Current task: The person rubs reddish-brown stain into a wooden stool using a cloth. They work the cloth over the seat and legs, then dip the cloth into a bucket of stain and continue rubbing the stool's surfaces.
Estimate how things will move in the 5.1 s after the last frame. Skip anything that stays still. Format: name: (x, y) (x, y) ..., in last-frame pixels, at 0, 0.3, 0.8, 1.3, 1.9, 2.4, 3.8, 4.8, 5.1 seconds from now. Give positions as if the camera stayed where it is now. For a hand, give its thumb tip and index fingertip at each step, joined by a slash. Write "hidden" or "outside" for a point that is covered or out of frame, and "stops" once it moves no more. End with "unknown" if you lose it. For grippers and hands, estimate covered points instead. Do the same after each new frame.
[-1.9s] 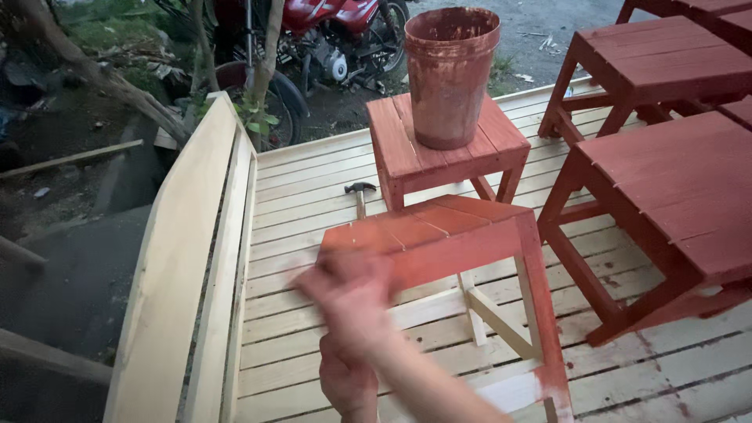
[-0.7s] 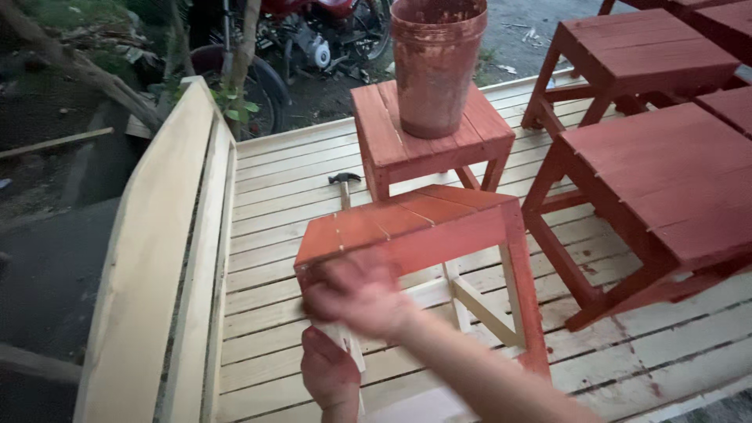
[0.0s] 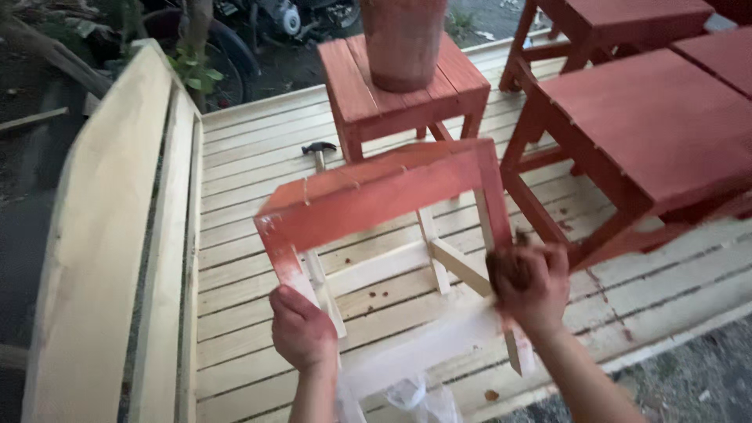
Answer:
partly stained wooden stool: (394, 253) (388, 254) (378, 257) (372, 247) (372, 245) (379, 244) stops
stain-soaked brown cloth: (515, 268) (535, 338) (501, 230) (524, 338) (529, 370) (507, 264) (534, 365) (521, 312) (503, 228)
left hand: (285, 288)/(291, 291) (290, 300)/(286, 300) (296, 342)/(290, 342) (291, 338)/(286, 336) (296, 344)/(291, 341) (300, 338)/(293, 337) stops
right hand: (497, 266)/(514, 255) (520, 332)/(536, 318) (484, 228)/(502, 218) (507, 329)/(524, 318) (509, 353)/(525, 351) (497, 253)/(516, 250) (520, 340)/(534, 336) (506, 289)/(520, 281) (498, 227)/(508, 214)

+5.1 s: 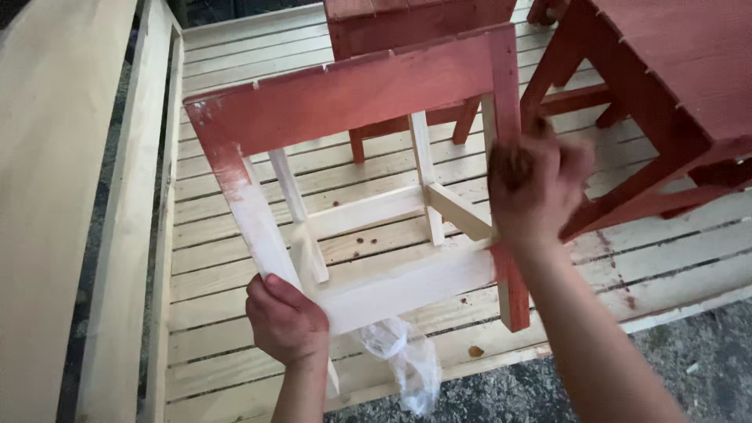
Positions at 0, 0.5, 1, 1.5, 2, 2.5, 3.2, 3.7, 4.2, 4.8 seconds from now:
partly stained wooden stool: (370, 176) (368, 177) (367, 177) (373, 179) (375, 181) (376, 181) (383, 181) (376, 193) (385, 187) (389, 193)
stain-soaked brown cloth: (515, 165) (527, 294) (517, 232) (521, 151) (519, 250) (495, 258) (499, 257) (495, 246) (407, 281) (525, 266)
left hand: (273, 276)/(265, 276) (272, 275)/(268, 275) (270, 273)/(265, 274) (275, 276)/(268, 273) (278, 273)/(272, 273) (278, 268)/(278, 265) (282, 272)/(288, 266) (275, 276)/(282, 270) (283, 274)/(293, 267) (285, 247)/(303, 250)
right hand: (509, 164)/(524, 146) (520, 281)/(538, 274) (504, 218)/(524, 212) (514, 155)/(529, 140) (502, 241)/(523, 230) (483, 247)/(492, 248) (489, 241)/(502, 242) (465, 250)/(467, 235) (396, 268)/(406, 269) (504, 255)/(521, 259)

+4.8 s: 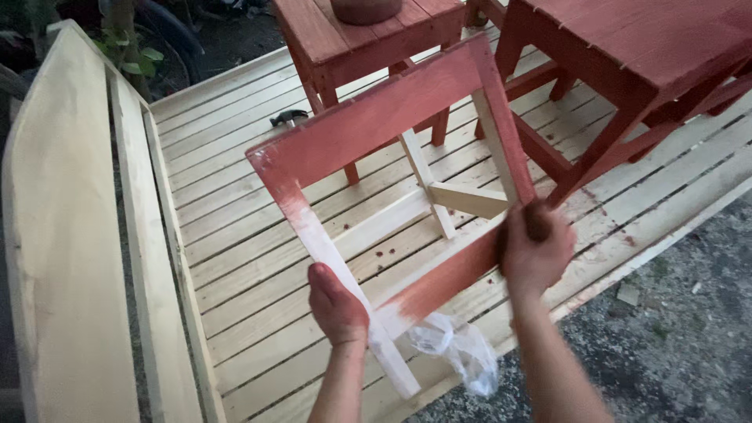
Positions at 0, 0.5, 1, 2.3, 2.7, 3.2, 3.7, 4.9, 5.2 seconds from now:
partly stained wooden stool: (397, 194) (397, 193) (392, 192) (395, 199) (393, 198) (391, 198) (394, 201) (397, 187) (397, 178)
stain-soaked brown cloth: (531, 223) (473, 268) (376, 333) (537, 219) (379, 325) (526, 221) (409, 309) (434, 265) (391, 284)
left hand: (320, 265)/(332, 266) (319, 267)/(329, 263) (314, 266)/(329, 267) (317, 276)/(330, 275) (310, 273)/(326, 272) (312, 278)/(321, 274) (314, 275)/(324, 272) (327, 266)/(332, 266) (338, 265)/(379, 243)
right hand: (510, 219)/(526, 218) (463, 265)/(468, 253) (389, 317)/(390, 311) (525, 207)/(544, 210) (369, 323)/(379, 310) (514, 210)/(532, 214) (401, 313)/(403, 299) (431, 231)/(394, 237) (400, 236)/(380, 244)

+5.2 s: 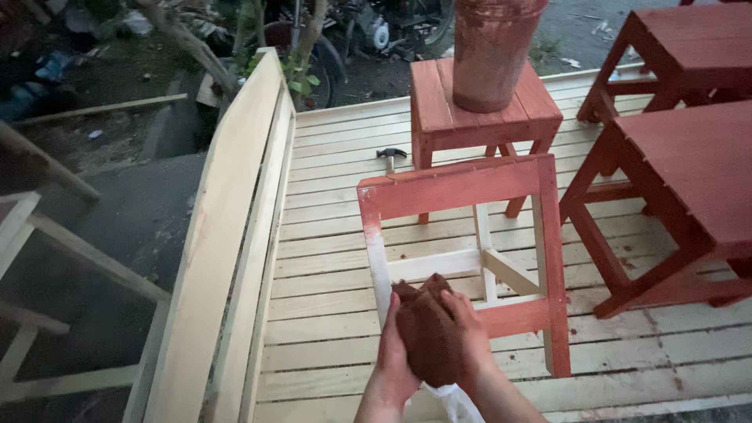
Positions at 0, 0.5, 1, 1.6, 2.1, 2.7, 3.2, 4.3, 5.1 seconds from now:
stain-soaked brown cloth: (428, 331) (389, 309) (367, 213) (391, 311) (375, 225) (385, 311) (363, 207) (380, 326) (377, 317)
left hand: (393, 299)/(431, 295) (352, 299)/(372, 281) (379, 229)/(342, 201) (404, 326)/(377, 293) (383, 238)/(356, 214) (395, 316)/(367, 296) (377, 215)/(347, 194) (389, 322)/(368, 307) (387, 320)/(369, 301)
right hand: (449, 296)/(431, 296) (508, 268)/(517, 258) (533, 260)/(555, 246) (481, 285)/(490, 269) (464, 298)/(476, 304) (464, 289)/(468, 287) (461, 291)/(467, 295) stops

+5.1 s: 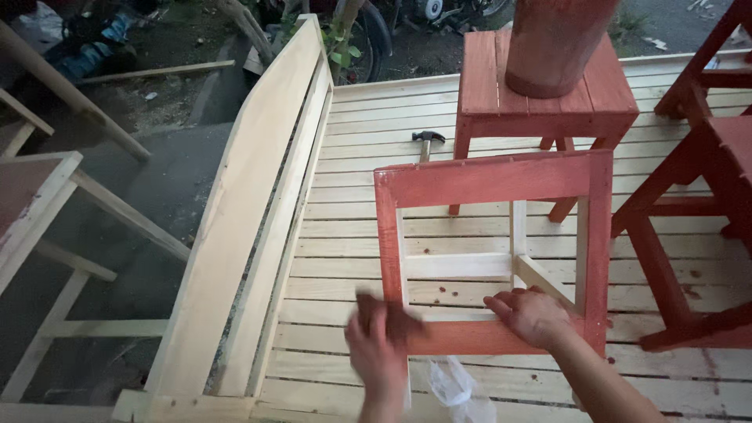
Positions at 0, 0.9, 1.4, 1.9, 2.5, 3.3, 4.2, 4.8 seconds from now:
stain-soaked brown cloth: (388, 317) (381, 277) (381, 166) (379, 244) (418, 264) (476, 277) (473, 267) (438, 205)
left hand: (399, 321)/(381, 299) (394, 275)/(373, 258) (386, 188)/(371, 160) (387, 253)/(371, 231) (419, 248)/(411, 230) (470, 257)/(466, 246) (388, 203)/(385, 203) (375, 199)/(408, 226)
right hand: (490, 304)/(495, 303) (488, 311)/(498, 315) (492, 315)/(503, 320) (488, 307)/(501, 311) (487, 268)/(483, 253) (486, 266)/(490, 253) (493, 206)/(471, 206) (403, 232)/(422, 202)

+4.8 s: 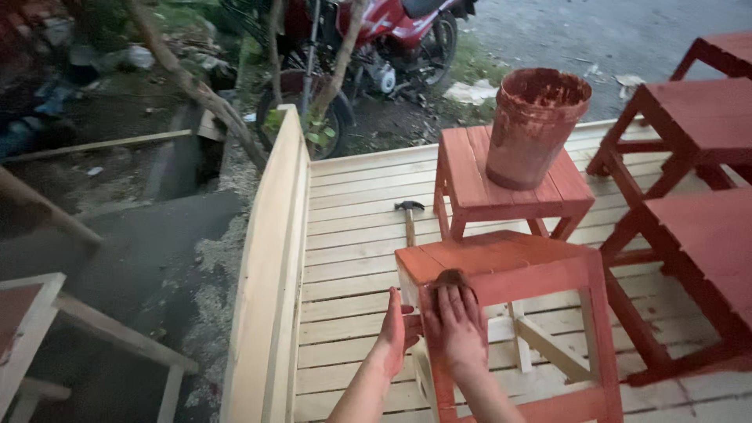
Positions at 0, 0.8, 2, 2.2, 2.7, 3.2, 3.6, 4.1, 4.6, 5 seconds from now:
stain-soaked brown cloth: (450, 288) (449, 313) (451, 318) (452, 314) (483, 352) (490, 356) (497, 378) (439, 355) (441, 346) (443, 353)
left hand: (392, 286)/(421, 304) (398, 291)/(425, 307) (397, 291)/(422, 305) (397, 292)/(418, 305) (485, 347)/(479, 311) (505, 324)/(504, 315) (400, 307)/(402, 307) (410, 328)/(416, 324) (412, 328)/(414, 330) (411, 325)/(413, 333)
right hand: (424, 315)/(435, 286) (436, 310)/(437, 299) (440, 307)/(440, 295) (439, 311)/(439, 302) (509, 329)/(497, 315) (484, 381)/(479, 372) (511, 349)/(488, 342) (428, 360)/(419, 337) (422, 349)/(418, 338) (422, 365)/(423, 343)

